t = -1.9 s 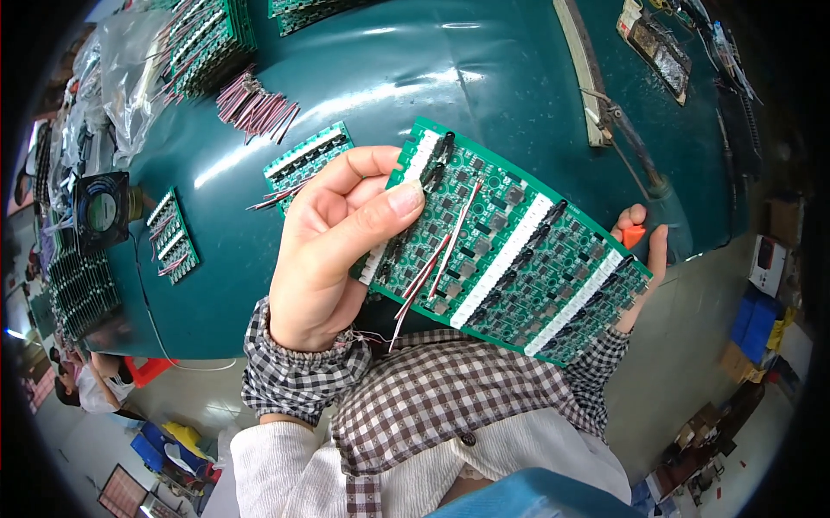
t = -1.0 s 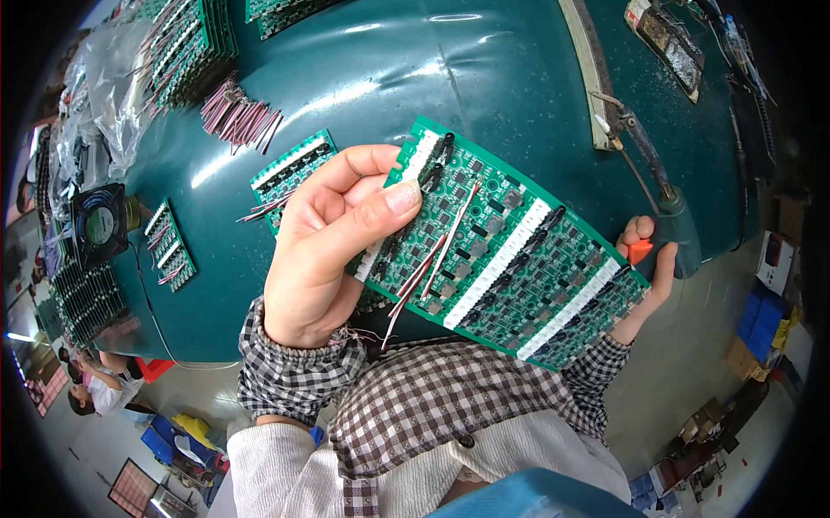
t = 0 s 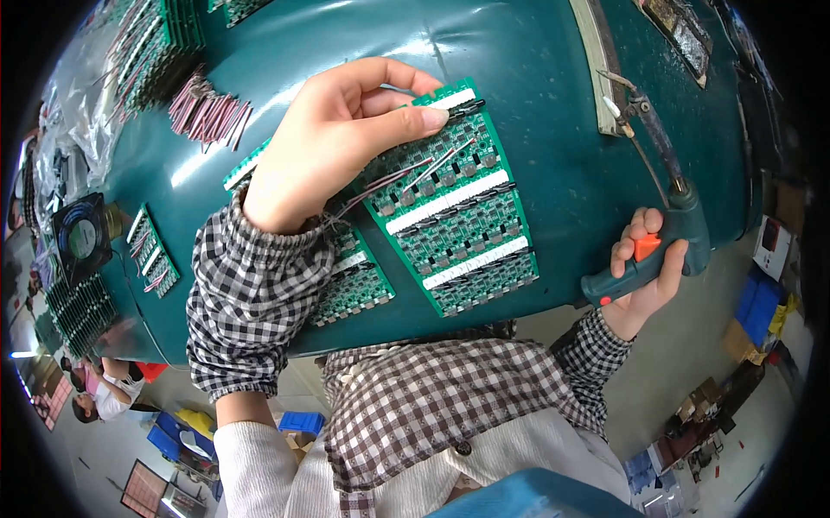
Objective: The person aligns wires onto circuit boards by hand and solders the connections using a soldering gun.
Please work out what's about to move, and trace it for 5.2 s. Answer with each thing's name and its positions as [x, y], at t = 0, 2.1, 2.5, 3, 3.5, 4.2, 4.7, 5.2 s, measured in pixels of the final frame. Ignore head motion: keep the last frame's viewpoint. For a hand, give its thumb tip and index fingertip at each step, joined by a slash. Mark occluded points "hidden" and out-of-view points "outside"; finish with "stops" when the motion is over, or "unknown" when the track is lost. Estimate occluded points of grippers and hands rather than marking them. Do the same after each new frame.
teal soldering gun with orange trigger: [685, 220] [694, 241] [692, 242] [692, 240] [690, 233] [689, 228] [689, 224] [689, 220]
left hand: [437, 118]/[441, 100] [455, 199]/[483, 154] [451, 200]/[483, 157] [438, 182]/[457, 154] [414, 184]/[439, 152] [382, 207]/[399, 178] [462, 323]/[484, 288] [454, 320]/[490, 288]
right hand: [685, 240]/[649, 219] [698, 276]/[663, 245] [690, 279]/[665, 220] [691, 277]/[665, 218] [695, 268]/[659, 241] unknown

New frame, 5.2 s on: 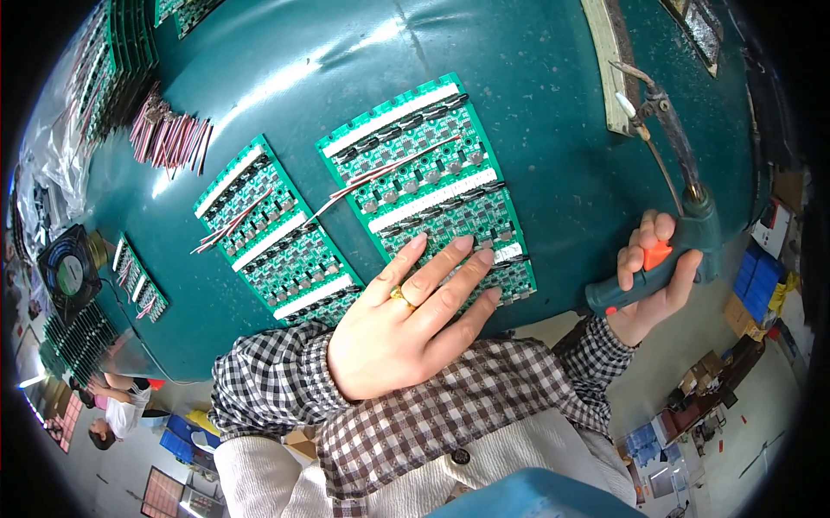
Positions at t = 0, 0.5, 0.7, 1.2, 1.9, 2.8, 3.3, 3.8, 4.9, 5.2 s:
teal soldering gun with orange trigger: [698, 218] [694, 196] [689, 180] [689, 180] [690, 202] [700, 226] [701, 230] [701, 234] [699, 225] [700, 225]
left hand: [447, 330]/[484, 295] [417, 320]/[435, 287] [341, 323]/[329, 312] [347, 375]/[340, 374] [343, 391]/[331, 389] [374, 267]/[386, 229] [381, 247]/[373, 196] [382, 246]/[370, 196] [368, 226]/[357, 185] [365, 227]/[357, 189]
right hand: [700, 259]/[661, 228] [694, 222]/[660, 203] [691, 202]/[658, 184] [692, 201]/[659, 183] [692, 227]/[657, 205] [704, 262]/[665, 231] [705, 268]/[664, 231] [704, 274]/[663, 233] [700, 261]/[663, 223] [701, 259]/[664, 224]

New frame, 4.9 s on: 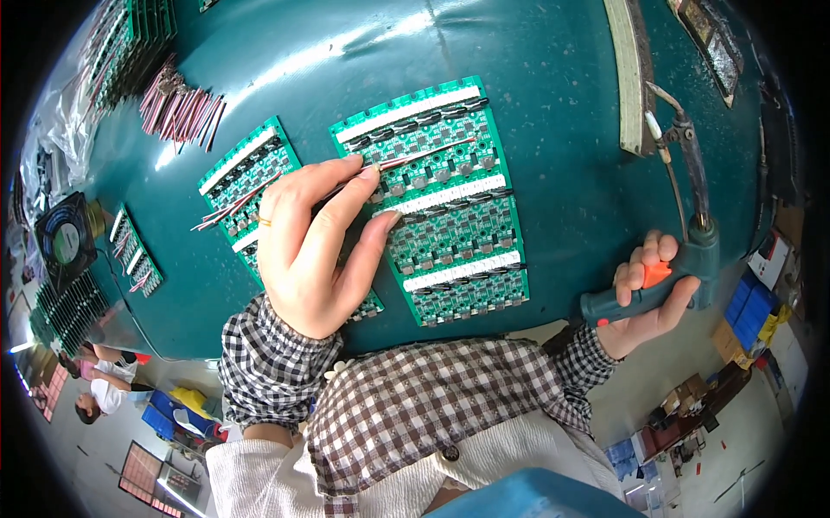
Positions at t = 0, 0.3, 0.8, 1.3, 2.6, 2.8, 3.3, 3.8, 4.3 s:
teal soldering gun with orange trigger: [699, 249] [701, 248] [675, 259] [634, 266] [659, 256] [667, 257] stops
left hand: [377, 216]/[373, 174] [374, 217]/[372, 178] [358, 229]/[361, 196] [386, 243]/[398, 206] [419, 162]/[434, 153] [424, 166]/[449, 150] [415, 178]/[458, 153] [413, 169]/[455, 147] [412, 170]/[458, 150]
right hand: [697, 283]/[665, 242] [698, 282]/[666, 244] [674, 290]/[640, 253] [626, 296]/[593, 262] [662, 295]/[617, 262] [668, 291]/[626, 258] [674, 294]/[632, 257] stops

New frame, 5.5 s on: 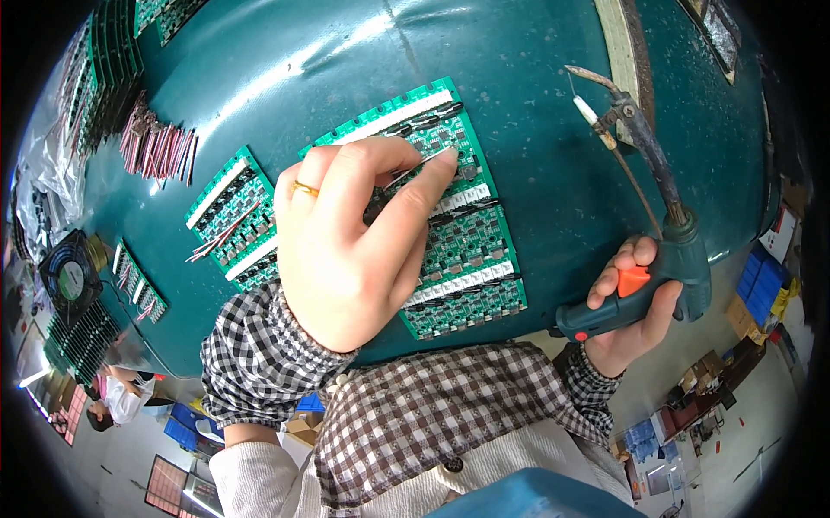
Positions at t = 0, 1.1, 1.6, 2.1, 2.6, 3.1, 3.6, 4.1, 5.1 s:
green circuit board panel with wires: [431, 212] [431, 212] [431, 212] [431, 212] [424, 212] [416, 231] [381, 348] hidden hidden
teal soldering gun with orange trigger: [682, 245] [683, 244] [682, 242] [683, 246] [683, 240] [685, 234] [675, 197] [679, 174] [681, 178]
left hand: [388, 204]/[441, 164] [415, 211]/[442, 164] [397, 216]/[447, 160] [378, 189]/[403, 135] [386, 118]/[367, 95] [374, 136]/[359, 105] [255, 315]/[244, 238] unknown
right hand: [684, 290]/[638, 246] [683, 289]/[638, 246] [683, 288]/[639, 245] [683, 289]/[639, 248] [683, 282]/[639, 242] [685, 268]/[644, 234] [674, 217]/[640, 193] [679, 195]/[647, 174] [679, 197]/[646, 176]

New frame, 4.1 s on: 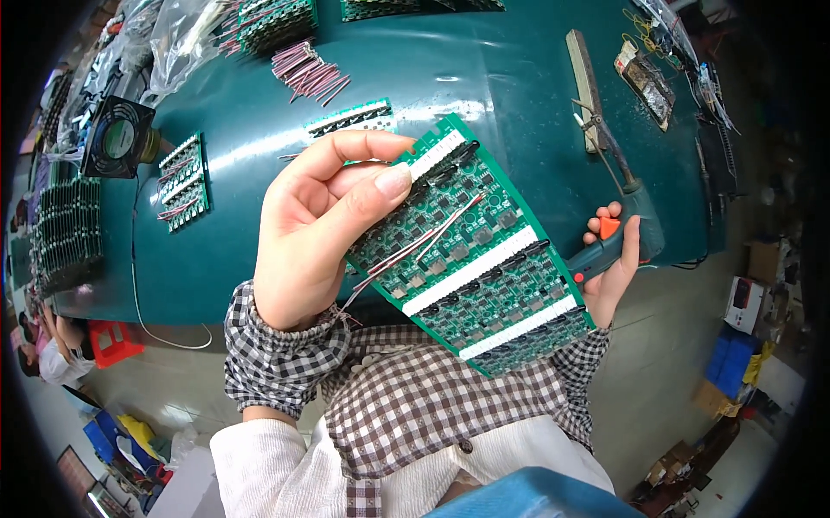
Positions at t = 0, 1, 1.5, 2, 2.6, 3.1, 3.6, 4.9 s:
green circuit board panel with wires: hidden hidden [464, 239] [465, 234] [466, 223] [477, 199] [475, 197] [483, 186]
teal soldering gun with orange trigger: [637, 203] [638, 205] [639, 206] [639, 209] [639, 211] [641, 221] [645, 234] [648, 230]
right hand: [638, 217]/[614, 209] [638, 218]/[614, 209] [639, 221]/[616, 213] [640, 224]/[615, 214] [640, 227]/[615, 218] [643, 237]/[616, 229] [647, 254]/[615, 241] [650, 251]/[619, 236]

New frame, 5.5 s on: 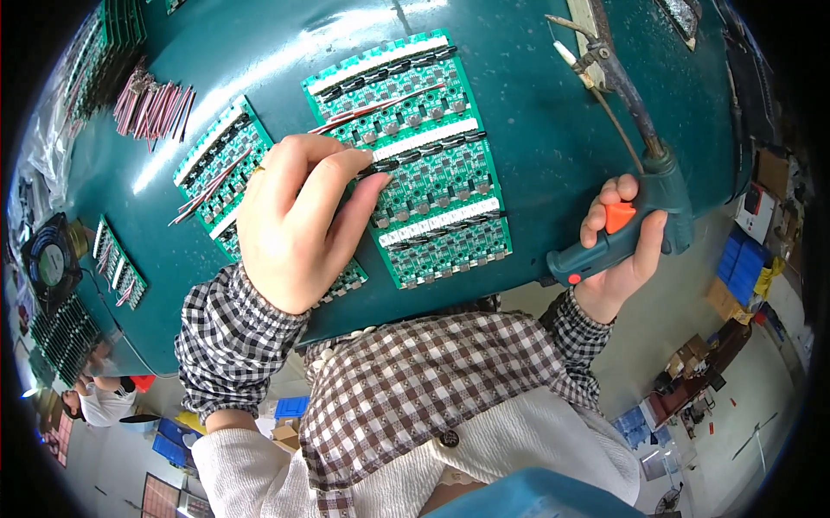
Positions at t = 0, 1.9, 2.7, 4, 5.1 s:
teal soldering gun with orange trigger: [664, 181] [667, 195] [666, 204] [653, 186] [598, 208]
right hand: [666, 212]/[625, 186] [673, 230]/[629, 197] [671, 243]/[627, 200] [659, 213]/[616, 196] [605, 232]/[560, 226]

